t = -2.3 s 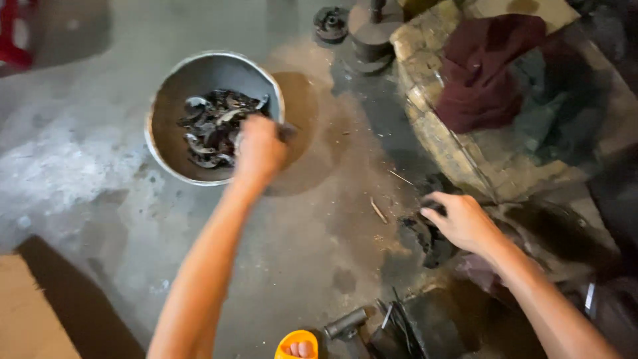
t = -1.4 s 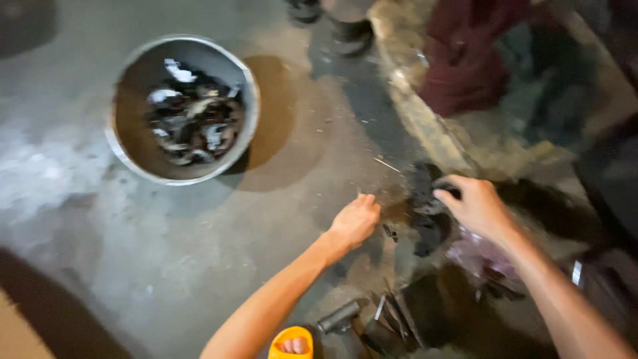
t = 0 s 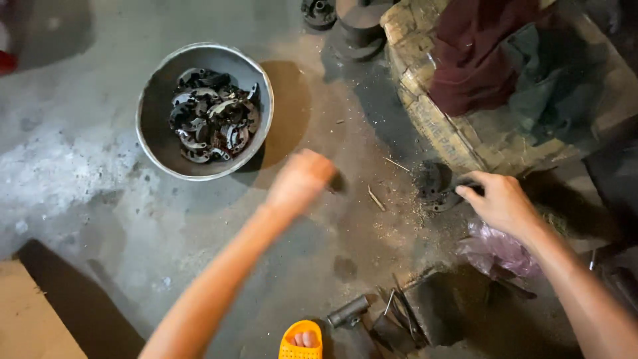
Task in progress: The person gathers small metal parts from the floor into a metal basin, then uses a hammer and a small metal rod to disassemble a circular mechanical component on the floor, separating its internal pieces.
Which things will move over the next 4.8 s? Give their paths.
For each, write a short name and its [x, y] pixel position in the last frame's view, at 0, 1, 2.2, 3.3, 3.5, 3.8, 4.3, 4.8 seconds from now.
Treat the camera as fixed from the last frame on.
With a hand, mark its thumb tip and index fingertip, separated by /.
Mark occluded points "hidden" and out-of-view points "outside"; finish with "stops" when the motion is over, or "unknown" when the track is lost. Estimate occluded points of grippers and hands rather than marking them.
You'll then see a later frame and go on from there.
curved dark clutch shoe: [431, 177] [419, 162] [366, 156] hidden hidden hidden hidden hidden
curved dark clutch shoe: [445, 198] [445, 198] [457, 201] [218, 136] hidden hidden hidden hidden
left hand: [329, 179]/[334, 175] [405, 170]/[394, 169] [370, 173]/[354, 161] [242, 243]/[228, 222] [236, 243]/[221, 224] [278, 228]/[259, 196] [260, 219]/[246, 192] [284, 164]/[284, 146]
right hand: [460, 191]/[465, 171] [474, 202]/[477, 193] [477, 215]/[460, 189] [221, 152]/[216, 117] [194, 135]/[160, 59] [299, 201]/[293, 210] [365, 165]/[364, 157] [335, 146]/[338, 139]

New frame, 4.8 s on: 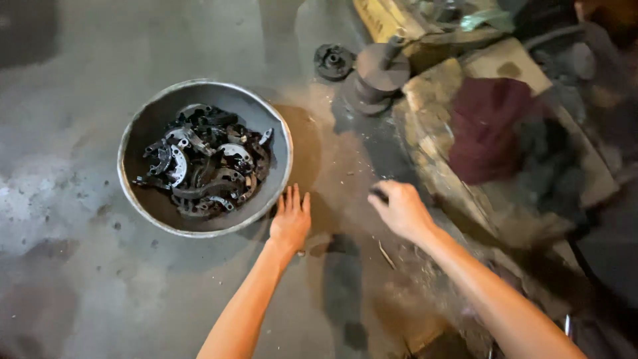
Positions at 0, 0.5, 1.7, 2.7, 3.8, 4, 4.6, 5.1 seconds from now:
round metal clutch assembly: [333, 62] [329, 63] [365, 184] [341, 244] [326, 340] stops
left hand: [304, 210]/[305, 192] [304, 228]/[303, 201] [344, 229]/[333, 207] [348, 270]/[336, 222] outside outside outside [273, 351]/[274, 345]
right hand: [371, 200]/[372, 194] [334, 88]/[330, 76] [374, 190]/[367, 184] [478, 250]/[476, 238] [443, 241]/[440, 221] [413, 239]/[418, 231] [441, 245]/[452, 240] [480, 340]/[475, 324]

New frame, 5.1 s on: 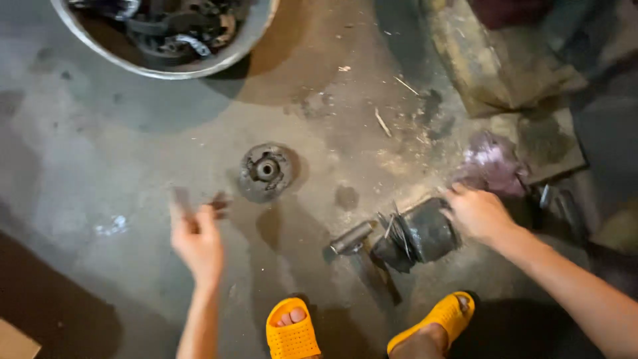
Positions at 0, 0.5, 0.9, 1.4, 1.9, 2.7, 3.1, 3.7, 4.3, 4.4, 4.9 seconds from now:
round metal clutch assembly: [266, 171] [266, 171] [263, 177] [267, 191] [265, 192] [257, 190] [244, 186] [242, 186] [249, 190] [253, 190] [267, 188]
metal pick with thick black handle: [391, 250] [403, 242] [343, 208] [294, 186] [280, 188] [277, 152] [255, 156] [251, 156] [265, 170] [271, 167] [303, 164]
left hand: [210, 209]/[211, 204] [283, 189]/[242, 156] [300, 184]/[257, 150] [309, 199]/[264, 172] [309, 200]/[264, 174] [282, 171]/[274, 174] [275, 170]/[271, 179] [274, 170]/[268, 178] [276, 167]/[272, 174] [278, 166]/[275, 174] [285, 169]/[279, 172]
right hand: [442, 213]/[440, 199] [405, 263]/[416, 241] [348, 210]/[355, 186] [311, 177]/[302, 164] [298, 178]/[288, 169] [307, 167]/[304, 164] [301, 164]/[297, 164] [297, 164]/[295, 161] [299, 167]/[298, 164] [300, 168]/[297, 165] [322, 160]/[325, 155]

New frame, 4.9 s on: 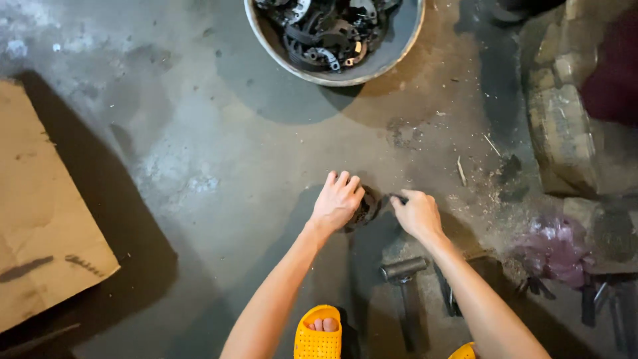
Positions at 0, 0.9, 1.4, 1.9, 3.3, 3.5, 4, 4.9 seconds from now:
round metal clutch assembly: [360, 206] [358, 190] [366, 199] [355, 177] [358, 172] [356, 168] [361, 169] [361, 170]
metal pick with thick black handle: [401, 200] [400, 199] [400, 204] [400, 206] [416, 188] [418, 184] [393, 223] [400, 202]
left hand: [358, 193]/[353, 194] [369, 212]/[360, 169] [354, 223]/[358, 176] [358, 206]/[349, 155] [358, 202]/[364, 165] [362, 192]/[362, 182] [366, 191]/[363, 188] [302, 189]/[306, 179]
right hand: [394, 201]/[396, 197] [396, 204]/[401, 195] [391, 199]/[390, 191] [389, 203]/[387, 196] [384, 200]/[383, 195] [389, 199]/[381, 193] [377, 191]/[377, 190] [393, 199]/[399, 196]

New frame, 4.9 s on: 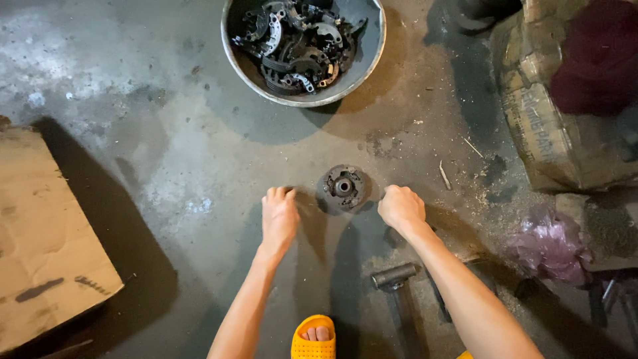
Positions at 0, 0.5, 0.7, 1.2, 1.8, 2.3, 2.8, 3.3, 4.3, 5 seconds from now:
round metal clutch assembly: [344, 187] [344, 187] [344, 187] [344, 187] [349, 179] [353, 179] [349, 173] [350, 174] [351, 176] [345, 171]
metal pick with thick black handle: [391, 206] [387, 204] [378, 197] [374, 185] [370, 171] [354, 195] [353, 192] [351, 195] [346, 191] [410, 195]
left hand: [297, 203]/[300, 193] [359, 204]/[336, 160] [338, 204]/[323, 168] [334, 203]/[324, 179] [332, 196]/[328, 185] [334, 188]/[331, 185] [331, 191]/[329, 181] [333, 192]/[330, 182] [334, 189]/[331, 184] [329, 191]/[330, 189]
right hand: [383, 204]/[389, 202] [378, 204]/[375, 197] [365, 199]/[362, 194] [352, 196]/[350, 192] [353, 195]/[350, 194] [354, 202]/[352, 198] [353, 195]/[349, 189] [348, 198]/[347, 194] [346, 198]/[344, 197] [393, 192]/[409, 173]

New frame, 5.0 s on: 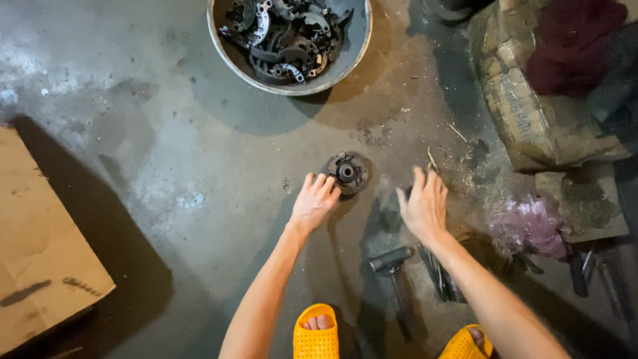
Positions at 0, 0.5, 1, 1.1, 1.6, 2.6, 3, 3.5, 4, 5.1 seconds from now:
round metal clutch assembly: [347, 173] [347, 173] [347, 173] [347, 173] [333, 173] stops
metal hammer: [398, 280] [401, 276] [405, 268] [403, 260] [365, 193] [368, 198] [381, 245] [375, 243] stops
left hand: [334, 194]/[334, 192] [331, 191]/[330, 191] [299, 196]/[299, 191] [285, 194]/[289, 187] [349, 198]/[322, 151] [347, 202]/[325, 152] [316, 185]/[305, 167] [312, 190]/[312, 183] [330, 198]/[318, 168] [337, 203]/[317, 175]
right hand: [399, 191]/[416, 171] [385, 278]/[413, 290] [399, 280]/[402, 268] [392, 272]/[402, 261] [361, 210]/[369, 187] [365, 220]/[369, 195] [381, 244]/[379, 231] [351, 185]/[356, 177] [352, 189]/[356, 183] [355, 182]/[362, 179]

